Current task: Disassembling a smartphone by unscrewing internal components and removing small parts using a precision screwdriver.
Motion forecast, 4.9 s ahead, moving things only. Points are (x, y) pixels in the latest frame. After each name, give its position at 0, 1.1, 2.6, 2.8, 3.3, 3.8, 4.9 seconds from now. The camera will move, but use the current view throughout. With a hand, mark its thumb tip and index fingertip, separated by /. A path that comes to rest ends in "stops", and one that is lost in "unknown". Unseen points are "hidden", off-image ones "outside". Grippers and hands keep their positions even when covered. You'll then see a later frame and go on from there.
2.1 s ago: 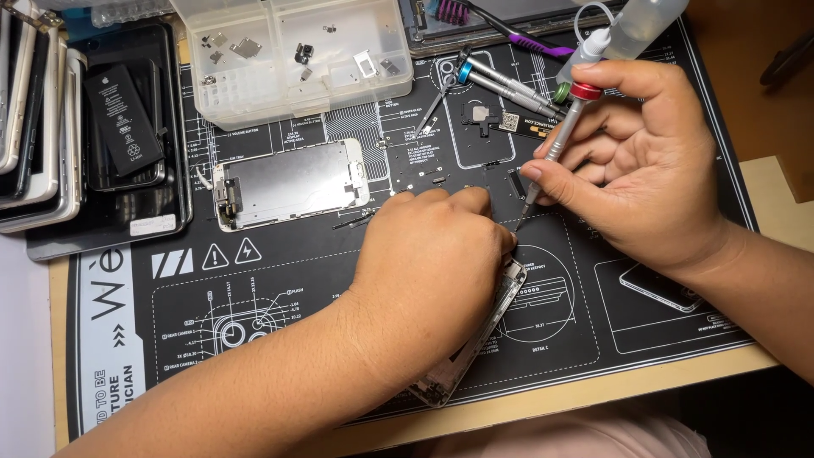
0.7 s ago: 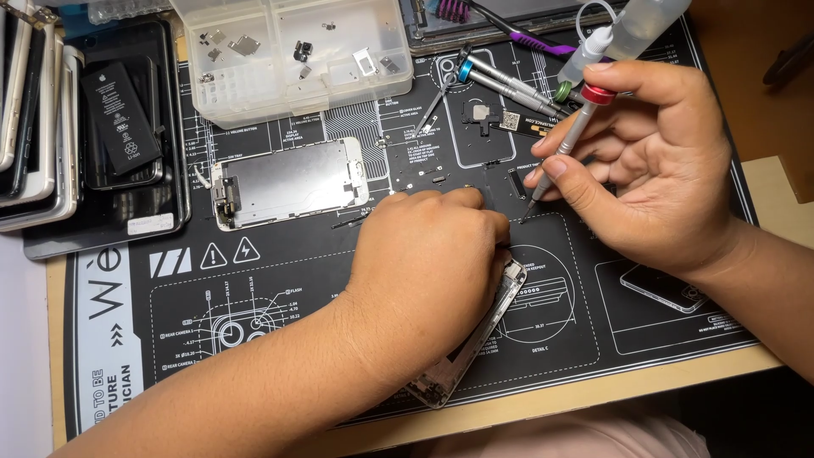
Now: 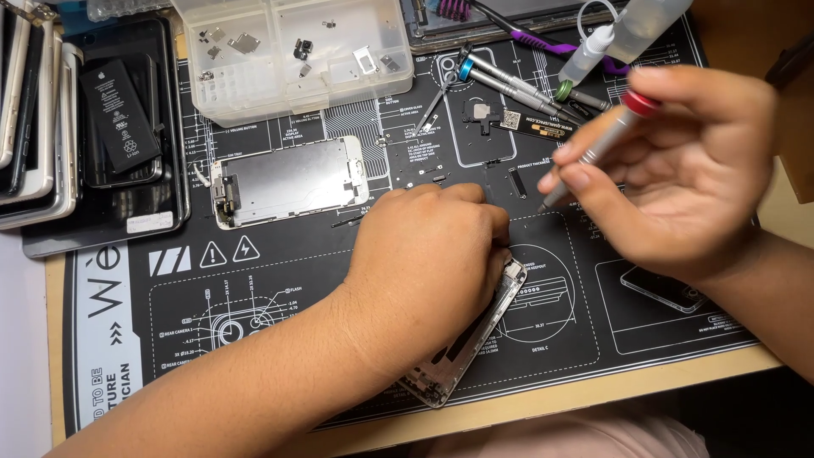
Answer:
silver precision screwdriver with red cap: (595, 153) (564, 244) (546, 276) (545, 274) (548, 275) (554, 270) (551, 265)
right hand: (572, 168)/(649, 93) (539, 264)/(596, 220) (529, 284)/(570, 284) (540, 277)/(566, 276) (527, 282)/(571, 276) (549, 272)/(582, 266) (550, 274)/(579, 258)

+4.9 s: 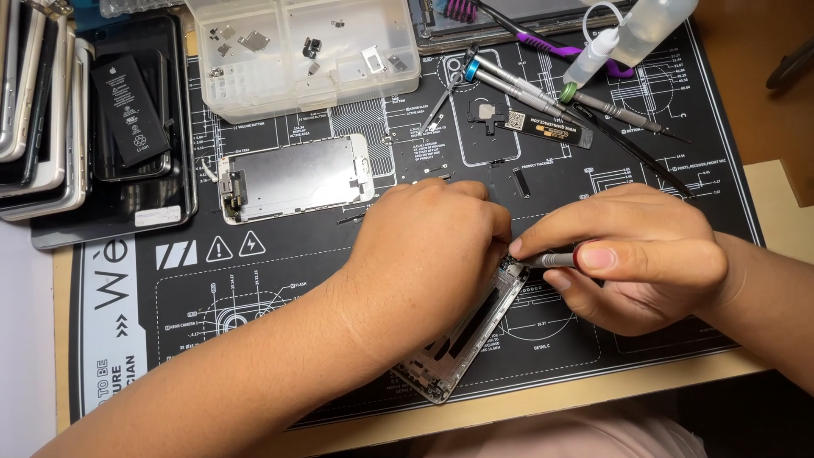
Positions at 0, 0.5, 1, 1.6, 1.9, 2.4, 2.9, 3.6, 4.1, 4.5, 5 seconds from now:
silver precision screwdriver with red cap: (555, 260) (555, 255) (561, 242) (617, 175) (609, 174) (604, 178) (598, 180) (592, 166) (614, 107) (626, 119) (620, 124)
opened smartphone chassis: (463, 333) (503, 268) (479, 281) (487, 291) (470, 288) (433, 290) (433, 280) stops
left hand: (494, 240)/(494, 253) (489, 276)/(471, 283) (497, 329)/(439, 302) (457, 315)/(438, 284) (454, 313)/(445, 243) (464, 342)/(472, 273) (470, 328)/(470, 262) stops
right hand: (554, 269)/(583, 251) (552, 265)/(587, 244) (557, 255)/(594, 217) (602, 179)/(702, 140) (597, 178)/(693, 136) (593, 186)/(683, 144) (589, 184)/(674, 148) (585, 172)/(667, 128) (612, 113)/(687, 47) (626, 125)/(690, 56) (620, 130)/(683, 65)

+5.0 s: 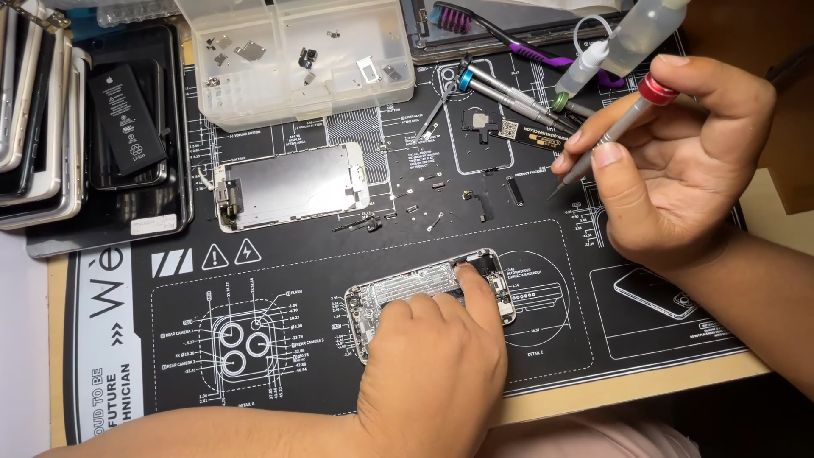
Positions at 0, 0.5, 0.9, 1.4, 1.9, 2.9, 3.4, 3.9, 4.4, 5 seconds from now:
silver precision screwdriver with red cap: (608, 137) (598, 134) (609, 134) (570, 172) (564, 172) (575, 182) (576, 158) stops
left hand: (459, 332)/(461, 270) (459, 327)/(462, 269) (454, 330)/(462, 269) (460, 326)/(461, 268) (459, 328)/(462, 268) (454, 330)/(459, 270) (465, 329)/(469, 270) (465, 327)/(484, 266) (470, 327)/(492, 273) (466, 330)/(478, 266)
right hand: (608, 143)/(667, 82) (594, 140)/(661, 78) (611, 144)/(607, 84) (536, 182)/(513, 170) (527, 198)/(514, 175) (525, 218)/(522, 218) (536, 179)/(534, 185) (529, 175)/(524, 178) stops

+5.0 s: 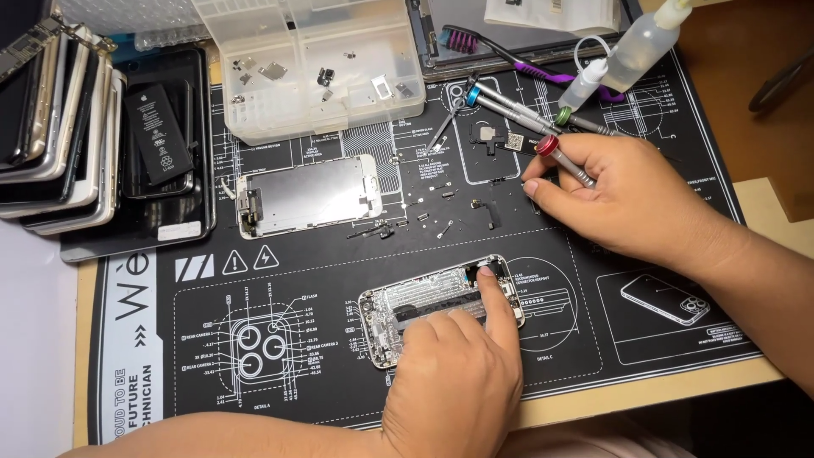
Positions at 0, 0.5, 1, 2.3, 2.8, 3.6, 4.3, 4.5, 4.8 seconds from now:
silver precision screwdriver with red cap: (575, 170) (574, 174) (576, 176) (577, 177) (582, 174) (591, 154) (579, 151) (575, 150) (552, 130)
left hand: (477, 334)/(487, 273) (467, 335)/(473, 275) (467, 330)/(472, 275) (470, 330)/(484, 271) (469, 332)/(478, 273) (473, 329)/(474, 276) stops
right hand: (534, 186)/(529, 191) (533, 189)/(528, 193) (532, 190)/(529, 196) (534, 192)/(529, 195) (534, 180)/(531, 190) (555, 158)/(542, 161) (541, 154)/(526, 154) (541, 156)/(521, 144) (516, 135)/(498, 131)

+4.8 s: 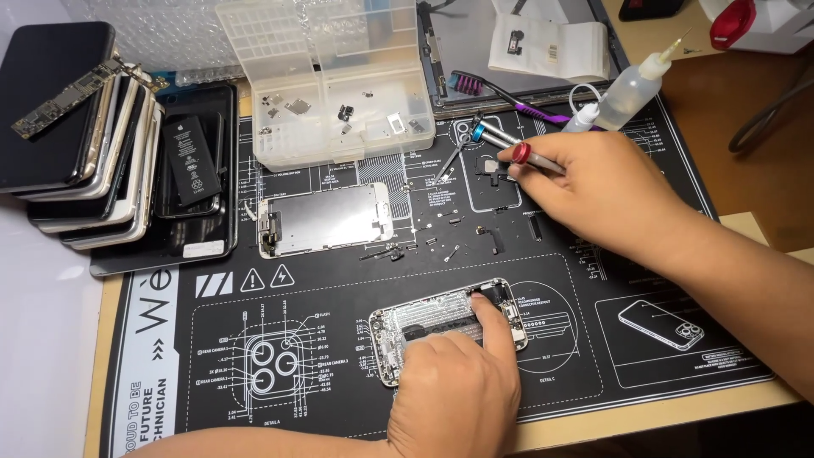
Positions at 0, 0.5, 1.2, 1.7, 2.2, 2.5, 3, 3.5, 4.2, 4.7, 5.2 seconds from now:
silver precision screwdriver with red cap: (551, 165) (542, 157) (578, 152) (570, 170) (550, 238) (546, 250) (545, 258) (538, 263) (535, 265) stops
opened smartphone chassis: (446, 326) (447, 323) (448, 322) (494, 322) (477, 334) stops
small black speaker module with grey patch: (491, 167) (493, 163) (510, 147) (506, 213) (504, 282) (499, 292) (498, 296) (491, 295) stops
left hand: (471, 355)/(475, 300) (473, 352)/(474, 300) (473, 355)/(475, 301) (450, 365)/(461, 324) (422, 339)/(455, 321) (422, 346)/(457, 317) (423, 363)/(451, 323) (426, 349)/(444, 332) (433, 347)/(451, 325) (434, 335)/(439, 340) (421, 343)/(462, 316)
right hand: (519, 169)/(502, 165) (511, 167)/(512, 183) (524, 151)/(533, 158) (529, 216)/(516, 193) (520, 272)/(497, 267) (513, 282)/(512, 288) (516, 295)/(520, 299) (506, 289)/(509, 295) (507, 293)/(512, 294) (509, 286)/(508, 294) (502, 298)/(511, 295)

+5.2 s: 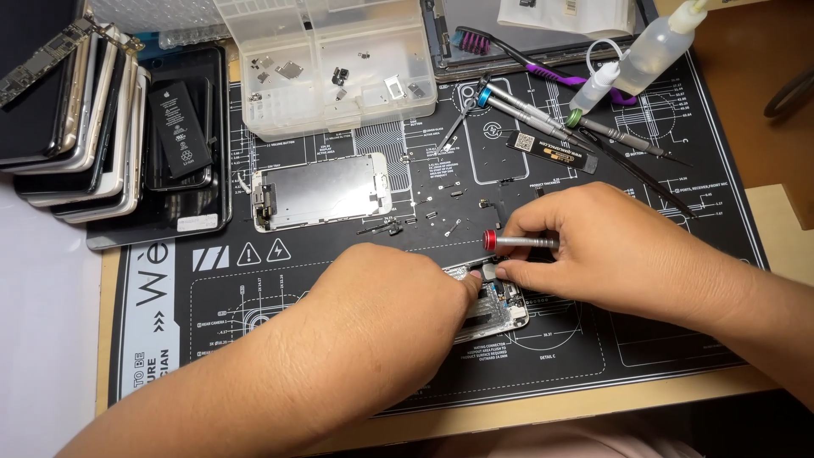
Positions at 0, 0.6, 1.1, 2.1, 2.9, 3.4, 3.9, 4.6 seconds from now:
silver precision screwdriver with red cap: (534, 242) (533, 244) (532, 244) (539, 241) (601, 104) (584, 103) (568, 100) (566, 95)
opened smartphone chassis: (478, 312) (448, 295) (447, 301) (447, 298) (507, 296) stops
left hand: (418, 319)/(461, 291) (434, 356)/(484, 287) (454, 371)/(488, 296) (488, 343)/(502, 273) (488, 335)/(503, 264) (482, 334)/(507, 266) (480, 335)/(507, 266) (479, 327)/(505, 266)
right hand: (503, 273)/(512, 271) (509, 267)/(503, 260) (508, 266)/(504, 259) (509, 256)/(500, 257) (593, 103)/(605, 66) (565, 117)/(609, 32) (557, 116)/(610, 31) (557, 113)/(603, 30)

